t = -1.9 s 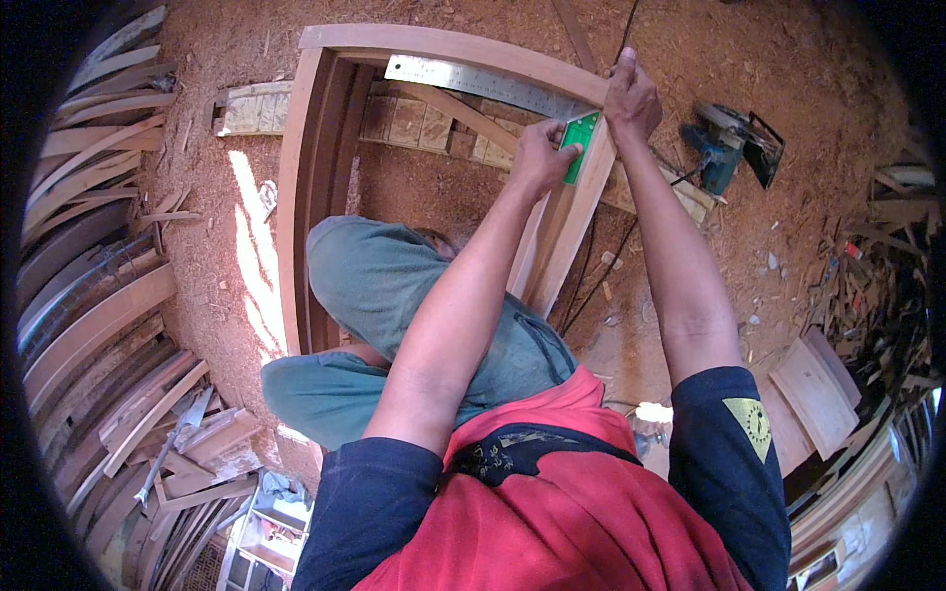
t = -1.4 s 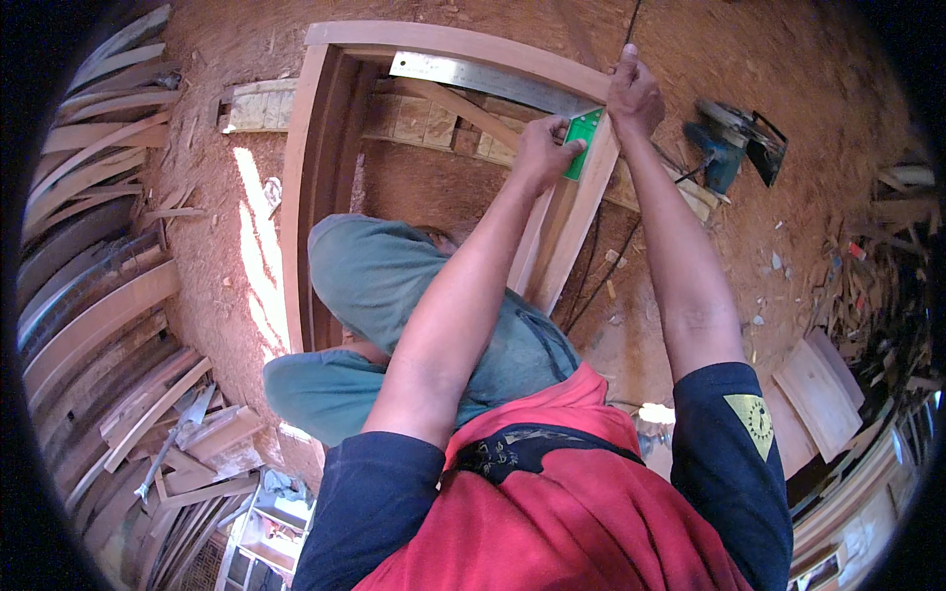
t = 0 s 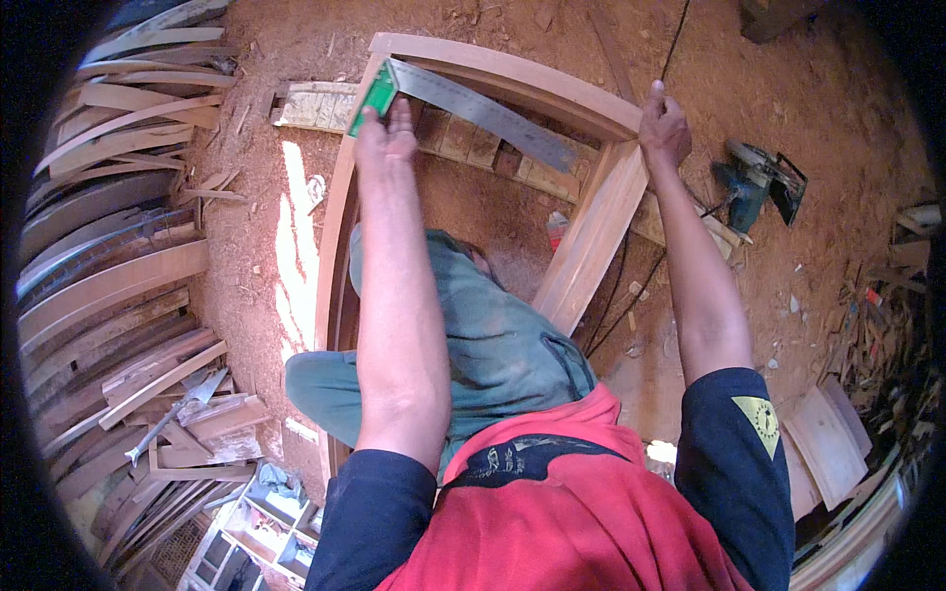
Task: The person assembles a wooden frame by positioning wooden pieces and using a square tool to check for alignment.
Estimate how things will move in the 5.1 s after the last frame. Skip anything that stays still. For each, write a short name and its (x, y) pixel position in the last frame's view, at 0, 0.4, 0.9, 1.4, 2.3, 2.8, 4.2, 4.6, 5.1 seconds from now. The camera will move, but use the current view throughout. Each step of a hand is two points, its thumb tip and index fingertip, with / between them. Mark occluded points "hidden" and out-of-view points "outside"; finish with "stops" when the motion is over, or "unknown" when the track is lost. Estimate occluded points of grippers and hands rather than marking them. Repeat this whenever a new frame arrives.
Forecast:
left hand: (362, 108)/(372, 102) (371, 112)/(383, 105) (378, 103)/(391, 100) (383, 104)/(394, 103) (362, 51)/(345, 56) (409, 112)/(400, 85) (407, 104)/(399, 82) stops

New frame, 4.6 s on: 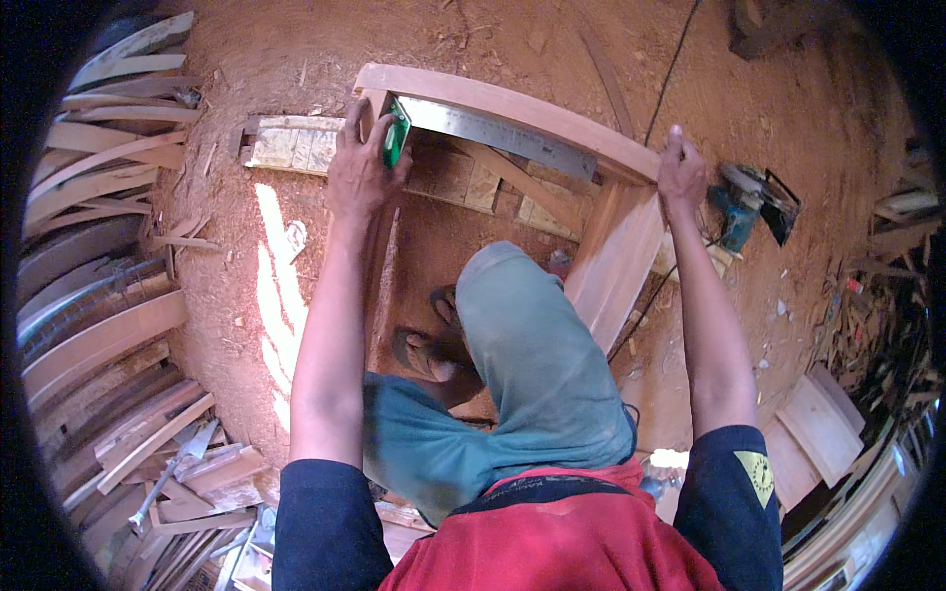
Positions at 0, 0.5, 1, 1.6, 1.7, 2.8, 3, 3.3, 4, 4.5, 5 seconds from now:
steel try square with green handle: (466, 127) (463, 127) (467, 131) (467, 129) (466, 130) (469, 129) (466, 127) (469, 126) (481, 113) (544, 158) (558, 159)
left hand: (403, 151)/(392, 115) (404, 149)/(391, 119) (399, 152)/(386, 121) (402, 159)/(391, 116) (402, 160)/(391, 116) (404, 151)/(393, 112) (403, 150)/(391, 112) (407, 146)/(386, 108) (412, 164)/(414, 132) (599, 208)/(588, 193) (614, 214)/(608, 202)

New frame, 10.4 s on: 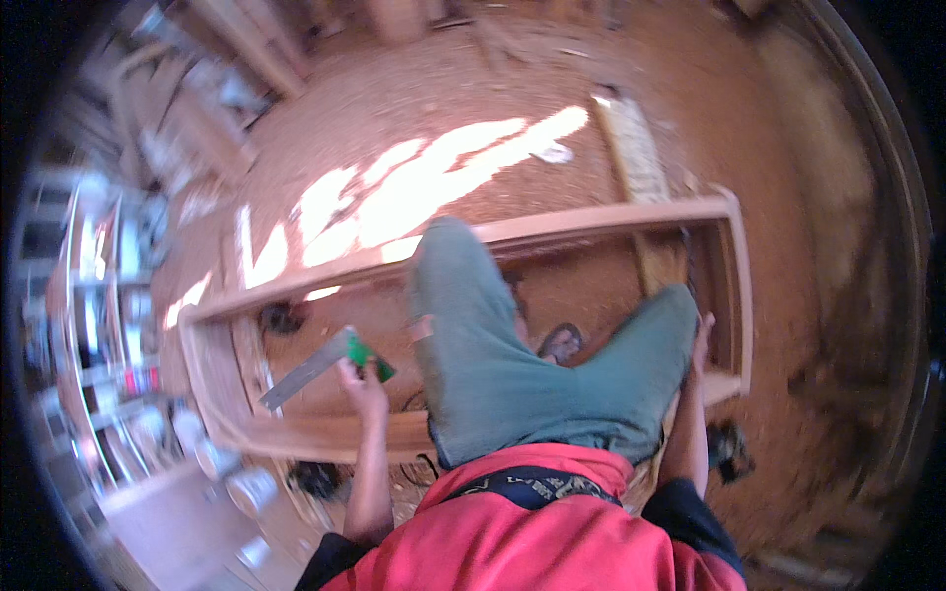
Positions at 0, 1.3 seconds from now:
steel try square with green handle: (325, 358) (300, 443)
left hand: (359, 364)/(345, 356) (321, 428)/(313, 430)
right hand: (698, 314)/(684, 306) (480, 230)/(480, 216)

